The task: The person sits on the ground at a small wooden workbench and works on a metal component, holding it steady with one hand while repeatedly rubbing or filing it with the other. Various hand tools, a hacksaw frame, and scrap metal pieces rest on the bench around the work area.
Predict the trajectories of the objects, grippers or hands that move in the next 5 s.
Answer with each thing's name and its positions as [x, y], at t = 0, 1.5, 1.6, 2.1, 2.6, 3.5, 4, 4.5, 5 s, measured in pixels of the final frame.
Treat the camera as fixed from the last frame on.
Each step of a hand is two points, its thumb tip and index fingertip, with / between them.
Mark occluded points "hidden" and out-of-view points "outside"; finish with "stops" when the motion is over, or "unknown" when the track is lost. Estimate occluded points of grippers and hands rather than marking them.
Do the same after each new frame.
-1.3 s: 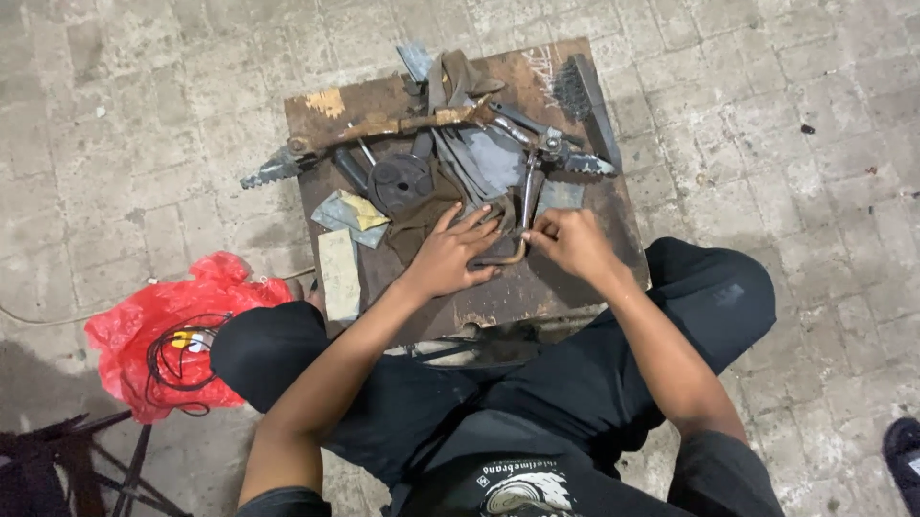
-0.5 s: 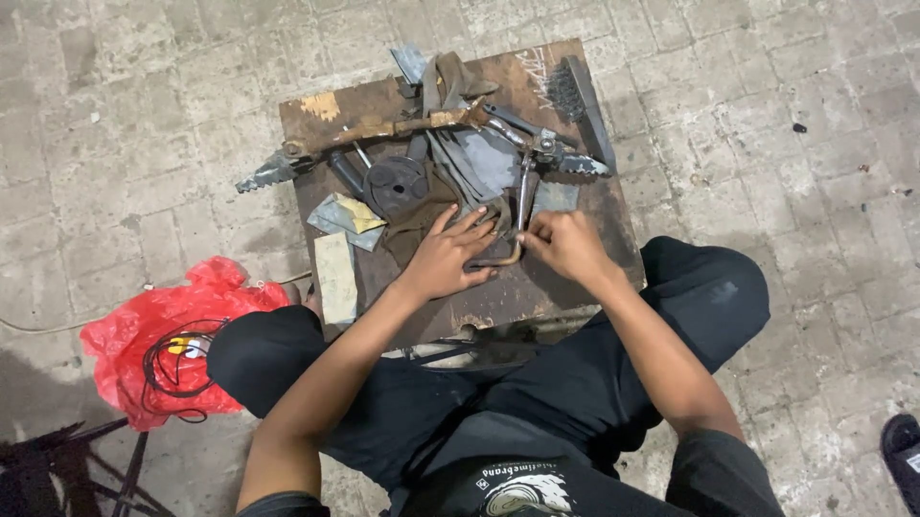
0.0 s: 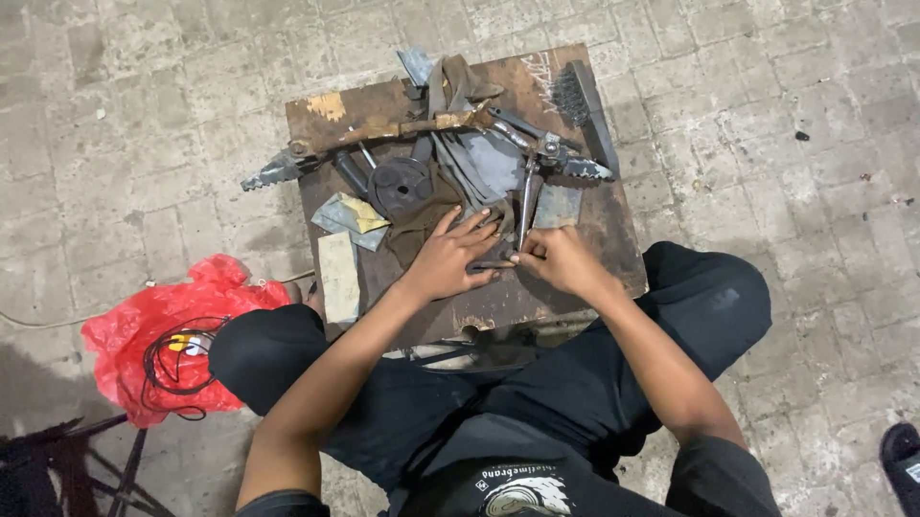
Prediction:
small brown sandpaper piece: [515, 257] [515, 256] [523, 237] [519, 247] [513, 258] [521, 238] [521, 244] [513, 260] [524, 235]
right hand: [520, 260]/[526, 256] [523, 260]/[528, 255] [530, 240]/[537, 237] [527, 248]/[532, 245] [522, 264]/[529, 260] [527, 242]/[536, 238] [525, 247]/[536, 243] [520, 265]/[526, 260] [529, 241]/[541, 237]

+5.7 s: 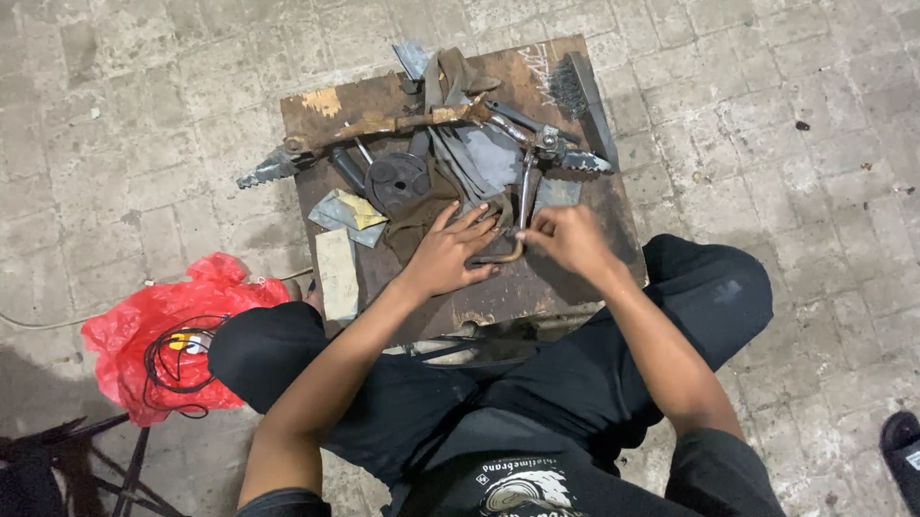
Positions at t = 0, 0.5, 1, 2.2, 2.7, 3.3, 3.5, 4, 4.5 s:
small brown sandpaper piece: [519, 236] [521, 236] [514, 253] [511, 255] [520, 236] [514, 251] [521, 236] [518, 249] [515, 253]
right hand: [527, 238]/[535, 236] [525, 239]/[536, 237] [518, 256]/[527, 250] [520, 261]/[529, 256] [525, 238]/[534, 234] [522, 256]/[532, 252] [524, 242]/[537, 237] [521, 254]/[532, 249] [520, 260]/[531, 258]

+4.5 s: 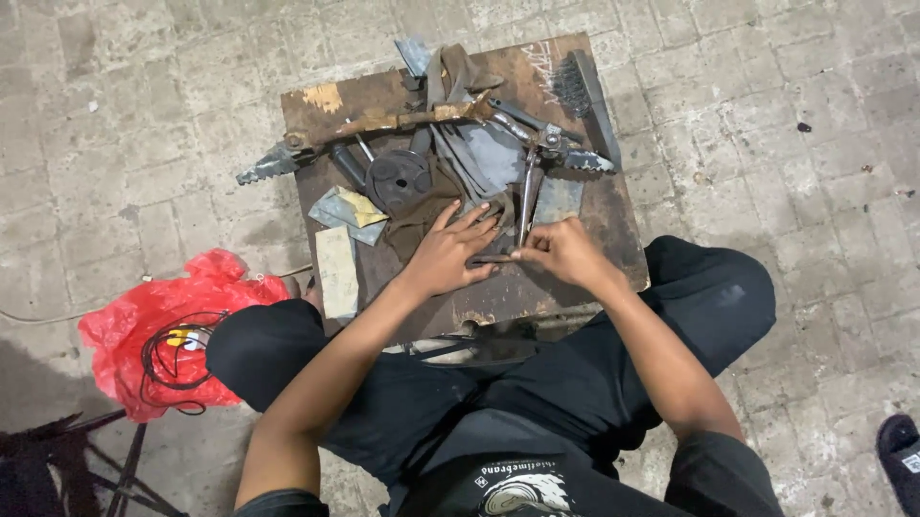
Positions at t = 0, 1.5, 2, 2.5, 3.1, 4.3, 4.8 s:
small brown sandpaper piece: [515, 253] [524, 228] [523, 235] [516, 252] [523, 234] [514, 252] [522, 229]
right hand: [519, 260]/[530, 257] [527, 233]/[537, 233] [524, 238]/[538, 241] [524, 257]/[533, 255] [527, 235]/[536, 237] [520, 257]/[530, 254] [528, 235]/[540, 236]

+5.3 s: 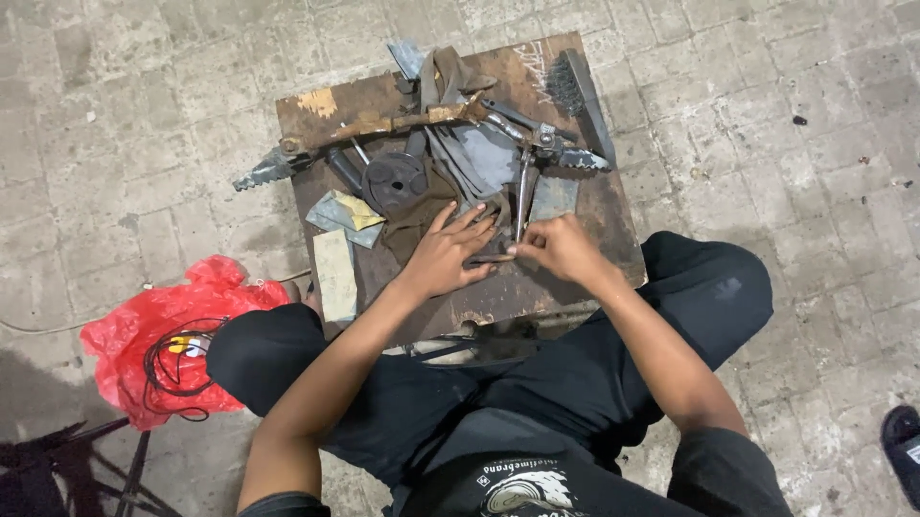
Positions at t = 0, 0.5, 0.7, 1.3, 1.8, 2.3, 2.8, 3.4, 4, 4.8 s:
small brown sandpaper piece: [510, 250] [515, 245] [518, 241] [520, 231] [518, 235] [510, 244] [517, 236] [509, 250] [516, 243] [517, 253]

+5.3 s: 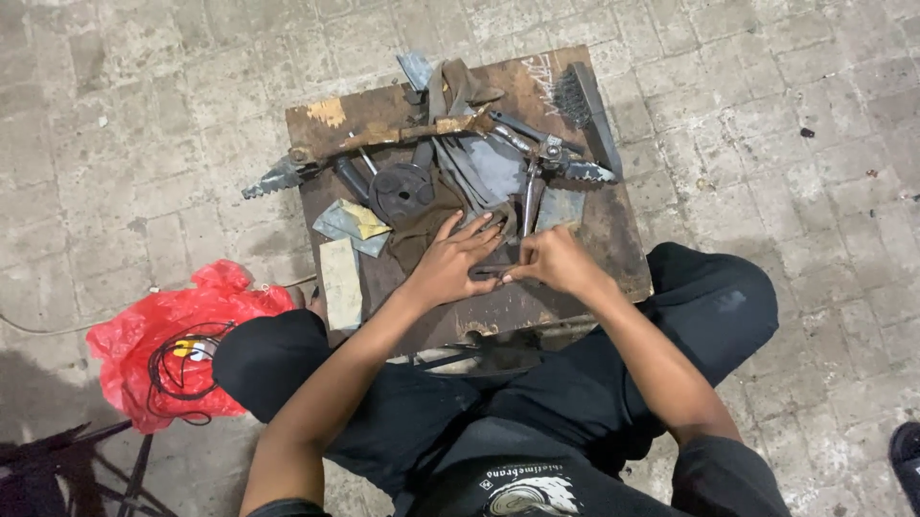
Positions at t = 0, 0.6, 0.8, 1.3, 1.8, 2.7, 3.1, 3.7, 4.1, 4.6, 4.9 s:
small brown sandpaper piece: [507, 277] [515, 273] [519, 267] [506, 275] [517, 263] [503, 270] [502, 276] [521, 251] stops
right hand: [511, 282]/[527, 272] [520, 276]/[533, 265] [525, 269]/[539, 262] [515, 275]/[525, 270] [525, 266]/[536, 261] [510, 273]/[524, 268] [508, 277]/[525, 268] [528, 258]/[540, 253] [528, 260]/[526, 253] [530, 272]/[525, 264] [530, 265]/[523, 260]

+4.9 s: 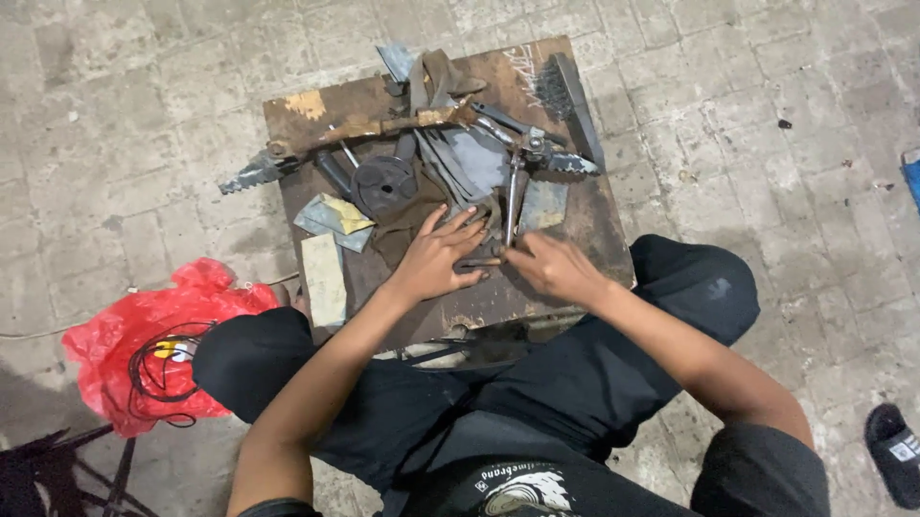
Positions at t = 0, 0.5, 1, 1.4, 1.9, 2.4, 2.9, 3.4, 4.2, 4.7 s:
small brown sandpaper piece: [503, 251] [511, 233] [512, 207] [495, 206] [490, 233] [497, 211] [498, 217] [492, 225] [511, 207] [504, 211]
left hand: [482, 273]/[484, 235] [481, 272]/[484, 234] [484, 256]/[485, 220] [505, 276]/[501, 218] [487, 254]/[487, 203] [500, 270]/[501, 219] [495, 265]/[500, 215] [477, 252]/[483, 210] [491, 485]/[528, 492] unknown
right hand: [516, 258]/[509, 254] [519, 240]/[514, 238] [525, 208]/[509, 203] [509, 220]/[495, 207] [499, 236]/[485, 238] [513, 227]/[499, 209] [513, 226]/[496, 218] [508, 230]/[492, 223] [526, 215]/[512, 207] [519, 217]/[505, 209]

